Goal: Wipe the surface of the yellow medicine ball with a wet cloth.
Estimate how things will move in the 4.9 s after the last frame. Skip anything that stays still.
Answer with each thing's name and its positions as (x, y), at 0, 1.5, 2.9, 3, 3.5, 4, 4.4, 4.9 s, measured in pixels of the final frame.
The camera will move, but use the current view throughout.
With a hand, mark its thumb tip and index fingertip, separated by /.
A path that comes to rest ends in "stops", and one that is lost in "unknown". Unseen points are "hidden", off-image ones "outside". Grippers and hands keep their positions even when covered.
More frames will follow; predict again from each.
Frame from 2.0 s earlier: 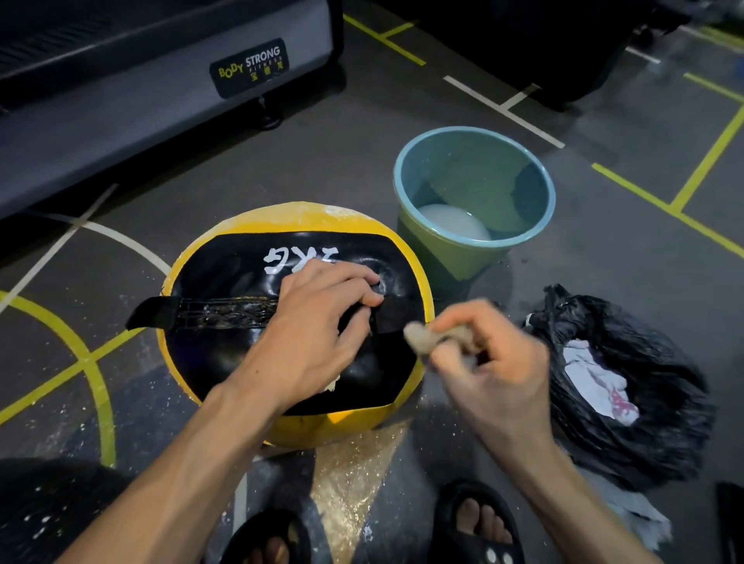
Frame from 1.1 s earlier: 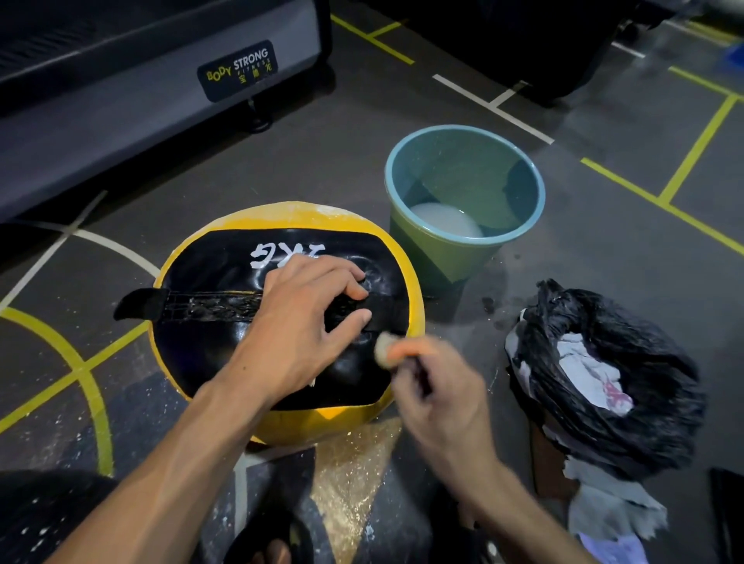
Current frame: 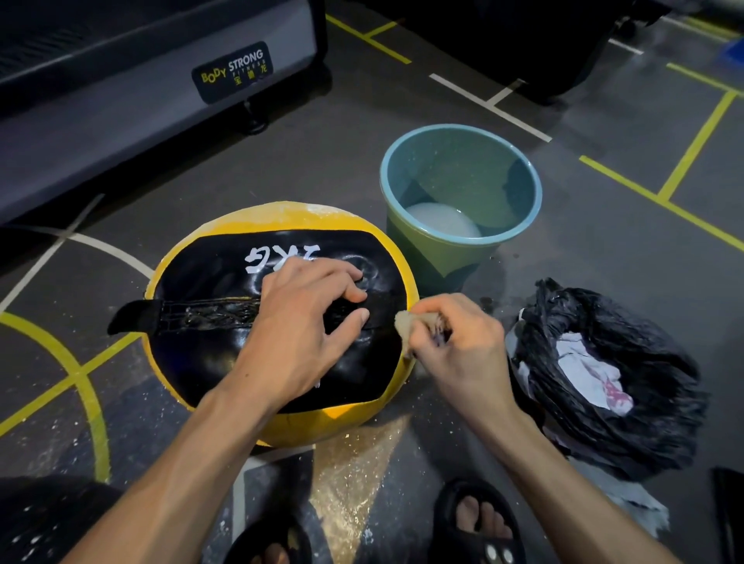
small grey wet cloth: (415, 328) (454, 276) (483, 288) (441, 275) (455, 292) (398, 313) (391, 322) (406, 325)
left hand: (365, 313)/(361, 304) (370, 333)/(366, 317) (378, 352)/(392, 320) (377, 350)/(394, 320) (372, 342)/(387, 328) (380, 342)/(395, 328) (382, 348)/(392, 340) (374, 343)/(367, 360)
right hand: (421, 318)/(419, 315) (463, 265)/(464, 248) (491, 291)/(493, 274) (447, 291)/(439, 263) (470, 290)/(458, 284) (408, 308)/(392, 304) (385, 310)/(386, 306) (398, 312)/(411, 320)

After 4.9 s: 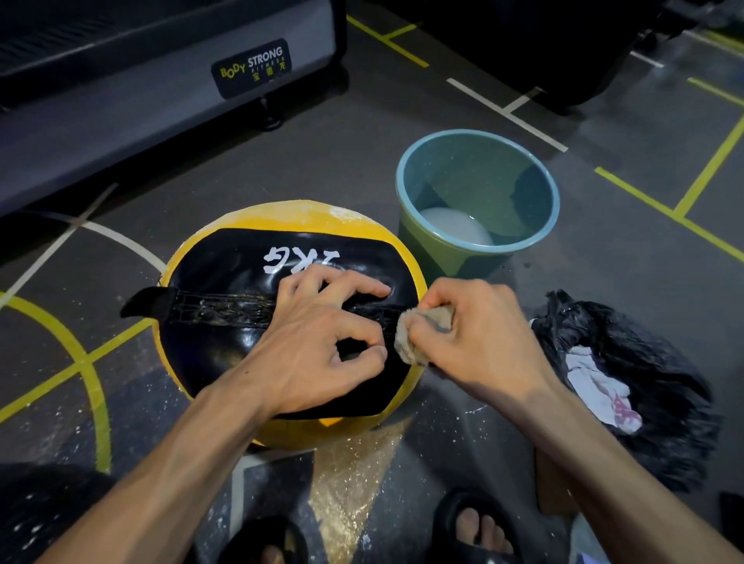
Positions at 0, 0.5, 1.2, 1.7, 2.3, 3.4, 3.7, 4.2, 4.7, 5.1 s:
yellow and black 2KG medicine ball: (291, 322) (291, 323) (289, 323) (287, 324) (294, 323) (293, 326) (299, 326) (299, 339) (280, 344) (289, 341)
small grey wet cloth: (418, 331) (411, 332) (388, 327) (382, 323) (326, 409) (346, 320) (333, 311) (243, 343) (262, 257) (222, 442)
left hand: (385, 349)/(377, 365) (384, 351)/(371, 373) (338, 303)/(341, 310) (331, 300)/(333, 303) (339, 293)/(343, 295) (228, 348)/(218, 301) (259, 359)/(244, 311) (242, 381)/(242, 342) (222, 382)/(188, 343) (186, 356)/(201, 352)
right hand: (411, 318)/(423, 326) (417, 306)/(423, 319) (386, 309)/(389, 308) (385, 311)/(388, 306) (332, 389)/(331, 385) (355, 321)/(347, 308) (337, 312)/(325, 301) (274, 339)/(250, 329) (276, 260)/(258, 247) (235, 450)/(229, 462)

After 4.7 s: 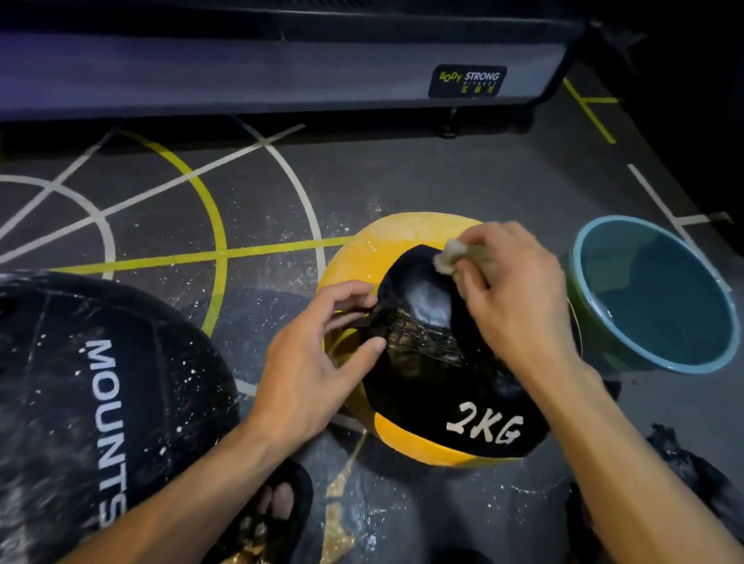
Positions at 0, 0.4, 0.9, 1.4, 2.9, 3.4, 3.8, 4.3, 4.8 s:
small grey wet cloth: (458, 257) (361, 391) (388, 322) (496, 304) (366, 302) (405, 253) (377, 292) (502, 270) (345, 299)
left hand: (382, 342)/(373, 296) (359, 305)/(370, 308) (354, 304)/(366, 316) (390, 394)/(393, 339) (430, 427)/(416, 347) (414, 419)/(414, 358) (385, 373)/(399, 345) (391, 371)/(414, 349) (381, 395)/(408, 381)
right hand: (467, 266)/(461, 247) (372, 405)/(358, 411) (407, 338)/(389, 337) (502, 298)/(506, 277) (379, 304)/(360, 303) (426, 261)/(415, 257) (393, 302)/(372, 283) (508, 284)/(504, 268) (364, 345)/(342, 350)

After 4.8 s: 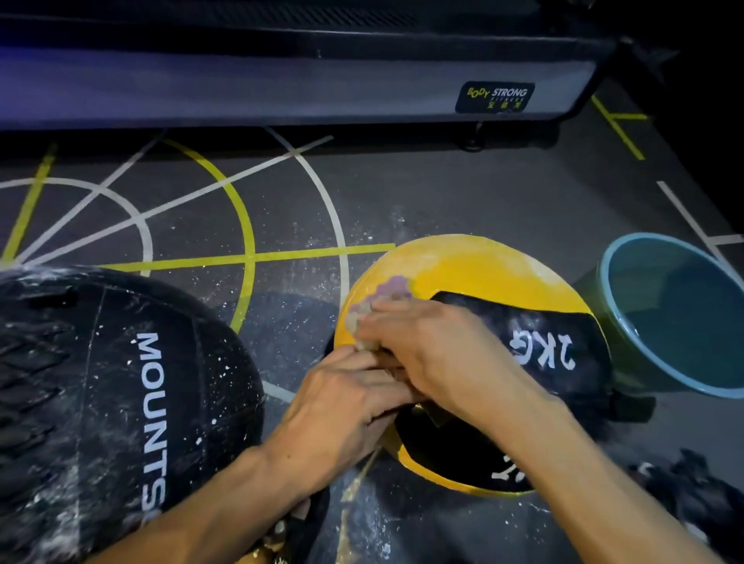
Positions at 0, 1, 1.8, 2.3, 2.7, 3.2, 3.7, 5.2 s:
yellow and black 2KG medicine ball: (472, 364) (467, 370) (464, 384) stops
small grey wet cloth: (374, 306) (436, 297) (557, 307) (464, 298) (454, 301) (482, 266) (375, 297) (390, 292)
left hand: (406, 402)/(434, 390) (389, 395)/(401, 406) (444, 392)/(445, 359) (452, 401)/(451, 370) (454, 411)/(454, 378) (468, 407)/(469, 380) (466, 393)/(451, 392) (405, 384)/(396, 344)
right hand: (392, 351)/(370, 355) (452, 336)/(420, 325) (564, 325)/(546, 309) (471, 319)/(457, 308) (469, 300)/(455, 298) (483, 274)/(476, 266) (387, 298)/(367, 305) (390, 291)/(382, 279)

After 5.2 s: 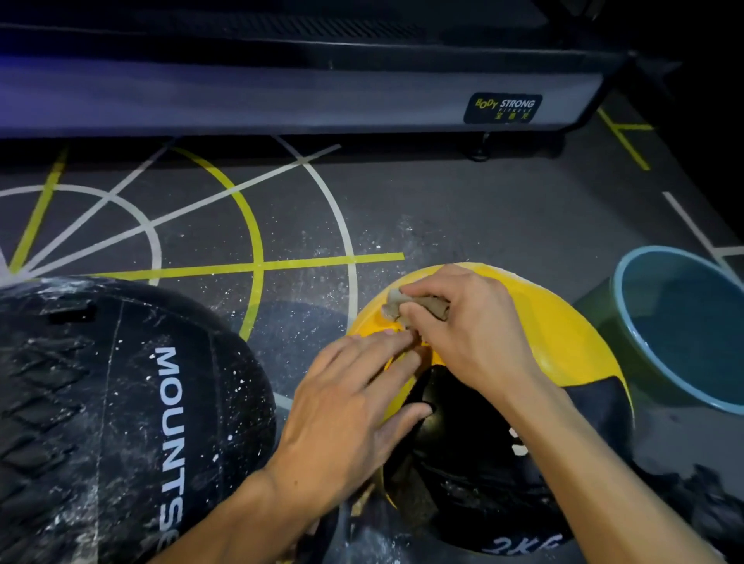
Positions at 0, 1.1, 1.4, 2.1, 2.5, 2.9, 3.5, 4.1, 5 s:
yellow and black 2KG medicine ball: (486, 406) (492, 413) (489, 415) (478, 412) (485, 422) (495, 421) (487, 397) (505, 381) (488, 327)
small grey wet cloth: (407, 306) (494, 272) (489, 271) (614, 368) (613, 413) (588, 337) (622, 422) (628, 424) (591, 413)
left hand: (423, 400)/(413, 359) (432, 418)/(432, 370) (420, 414)/(419, 367) (393, 366)/(395, 325) (548, 438)/(536, 355) (548, 422)/(539, 343) (556, 380)/(554, 321) (601, 336)/(595, 294) (538, 327)/(572, 299)
right hand: (407, 306)/(399, 293) (491, 256)/(496, 273) (492, 278)/(495, 275) (627, 365)/(625, 372) (620, 404)/(627, 404) (601, 351)/(595, 336) (616, 444)/(620, 433) (623, 437)/(626, 426) (592, 419)/(597, 415)

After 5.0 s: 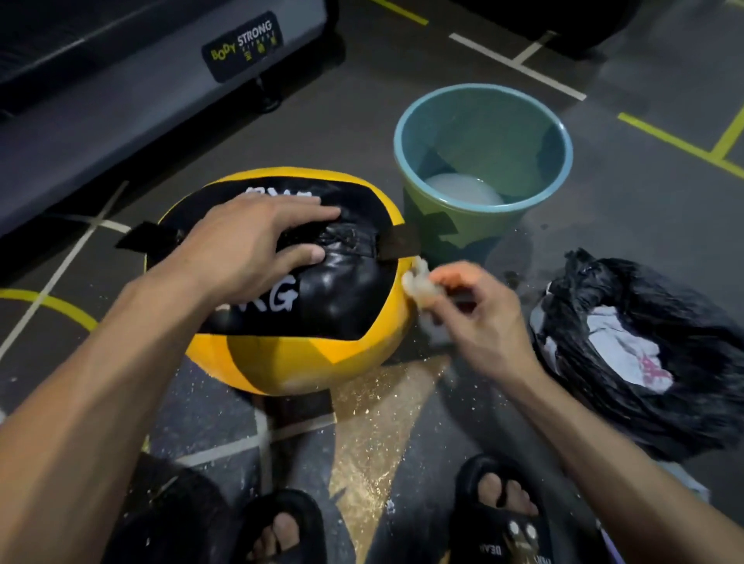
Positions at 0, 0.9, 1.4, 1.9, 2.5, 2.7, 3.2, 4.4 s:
yellow and black 2KG medicine ball: (282, 279) (291, 252) (284, 256) (281, 251) (282, 248) (282, 249) (287, 251) (233, 332)
small grey wet cloth: (421, 286) (394, 259) (398, 244) (393, 227) (287, 290) (287, 316) (330, 317) (376, 271)
left hand: (323, 249)/(340, 202) (332, 175)/(338, 149) (231, 246)/(231, 195) (242, 221)/(236, 171) (252, 215)/(241, 170) (245, 219)/(229, 175) (167, 282)/(187, 241) (214, 224)/(214, 219)
right hand: (424, 290)/(426, 285) (397, 268)/(399, 259) (400, 247)/(402, 236) (399, 235)/(399, 227) (291, 299)/(288, 302) (305, 323)/(300, 319) (342, 318)/(335, 300) (380, 257)/(374, 258)

